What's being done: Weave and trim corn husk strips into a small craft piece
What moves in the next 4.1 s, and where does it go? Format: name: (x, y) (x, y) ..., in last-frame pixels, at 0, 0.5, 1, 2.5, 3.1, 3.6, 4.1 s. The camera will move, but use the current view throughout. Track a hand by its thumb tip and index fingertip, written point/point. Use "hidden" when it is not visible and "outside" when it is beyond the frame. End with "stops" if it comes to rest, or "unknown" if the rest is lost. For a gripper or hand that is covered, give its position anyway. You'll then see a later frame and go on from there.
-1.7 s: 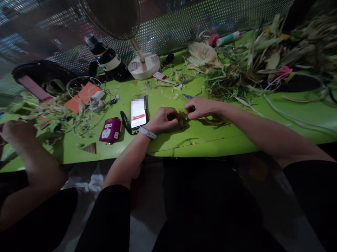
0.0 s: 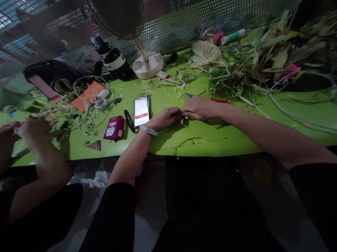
small woven corn husk piece: (183, 117) (180, 109) (182, 102) (176, 102) (177, 98) (169, 98) (162, 92)
scissors with red and yellow handles: (210, 114) (210, 114) (210, 114) (210, 114) (210, 114) (206, 106) (199, 102)
left hand: (182, 117)/(180, 120) (177, 109)/(176, 112) (183, 107)/(179, 108) (176, 99)/(175, 102) (178, 100)/(179, 95) (170, 94)/(168, 95) (165, 90)/(164, 95)
right hand: (183, 115)/(188, 116) (185, 108)/(191, 108) (182, 91)/(189, 99) (181, 108)/(189, 112) (180, 105)/(184, 110) (213, 113)/(218, 109) (204, 107)/(209, 104)

